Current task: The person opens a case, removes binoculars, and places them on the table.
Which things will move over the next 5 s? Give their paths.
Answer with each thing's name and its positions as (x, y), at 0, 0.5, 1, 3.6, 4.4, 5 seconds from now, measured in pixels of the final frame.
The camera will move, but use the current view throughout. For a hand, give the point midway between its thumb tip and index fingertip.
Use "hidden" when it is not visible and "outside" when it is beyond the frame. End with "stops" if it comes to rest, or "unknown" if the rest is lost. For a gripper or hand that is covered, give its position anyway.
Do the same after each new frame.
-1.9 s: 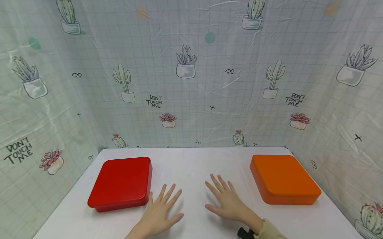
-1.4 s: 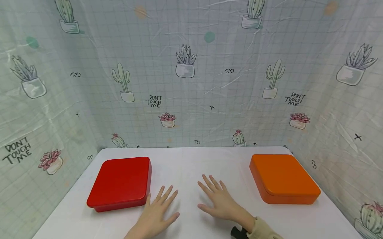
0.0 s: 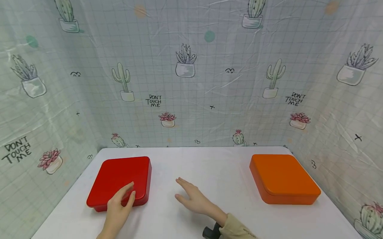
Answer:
red square tin lid: (120, 180) (120, 180) (120, 180) (120, 188) (125, 185) (134, 182)
left hand: (132, 189) (109, 186) (84, 189) (90, 198) (93, 198) (102, 197)
right hand: (174, 187) (165, 187) (158, 189) (146, 192) (152, 191) (160, 190)

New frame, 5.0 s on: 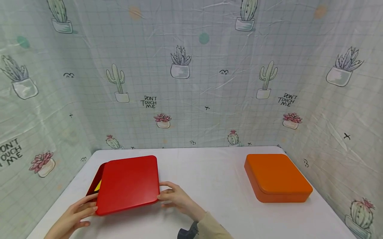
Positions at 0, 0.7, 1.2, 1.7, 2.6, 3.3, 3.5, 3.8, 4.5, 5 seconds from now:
red square tin lid: (129, 183) (138, 180) (147, 178) (156, 175) (169, 168) (176, 161) (177, 159) (177, 159) (178, 162) (178, 165)
left hand: (96, 200) (107, 195) (116, 194) (127, 190) (143, 183) (152, 175) stops
right hand: (156, 191) (165, 189) (172, 187) (180, 185) (193, 178) (199, 171) (199, 169) (198, 168) (200, 171) (200, 173)

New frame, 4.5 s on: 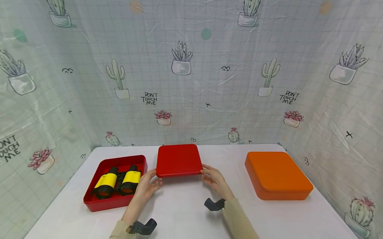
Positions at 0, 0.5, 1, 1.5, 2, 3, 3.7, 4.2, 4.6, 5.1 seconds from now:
left hand: (154, 170) (153, 171) (154, 175) (150, 174) (149, 172) (148, 171) (128, 173) (107, 176) (94, 179) (92, 182)
right hand: (201, 168) (201, 171) (200, 172) (203, 171) (202, 170) (200, 170) (186, 172) (172, 175) (156, 179) (140, 184)

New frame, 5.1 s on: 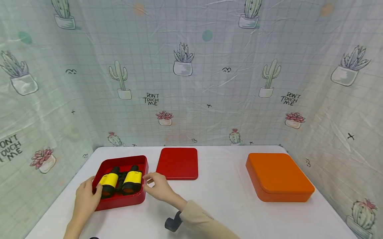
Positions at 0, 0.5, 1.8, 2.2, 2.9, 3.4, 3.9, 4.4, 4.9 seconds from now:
right hand: (141, 183) (130, 187) (124, 187) (125, 188) (125, 188) (125, 188) (124, 186) (125, 186) (127, 186)

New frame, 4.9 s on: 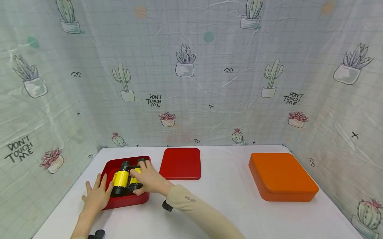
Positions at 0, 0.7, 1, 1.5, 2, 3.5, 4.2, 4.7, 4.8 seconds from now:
yellow and black binoculars: (129, 178) (137, 176) (143, 177) (151, 176) (155, 178) (176, 192) stops
right hand: (131, 185) (140, 184) (148, 185) (158, 184) (165, 188) (185, 200) stops

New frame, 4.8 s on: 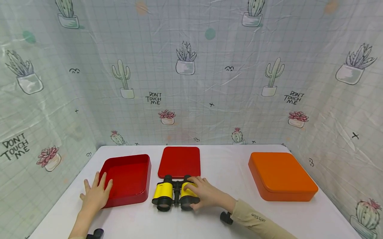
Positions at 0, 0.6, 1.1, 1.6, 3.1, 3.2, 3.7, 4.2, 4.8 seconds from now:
right hand: (186, 200) (184, 199) (185, 198) (201, 199) (240, 188) (242, 188) (252, 188) (266, 183) (294, 178)

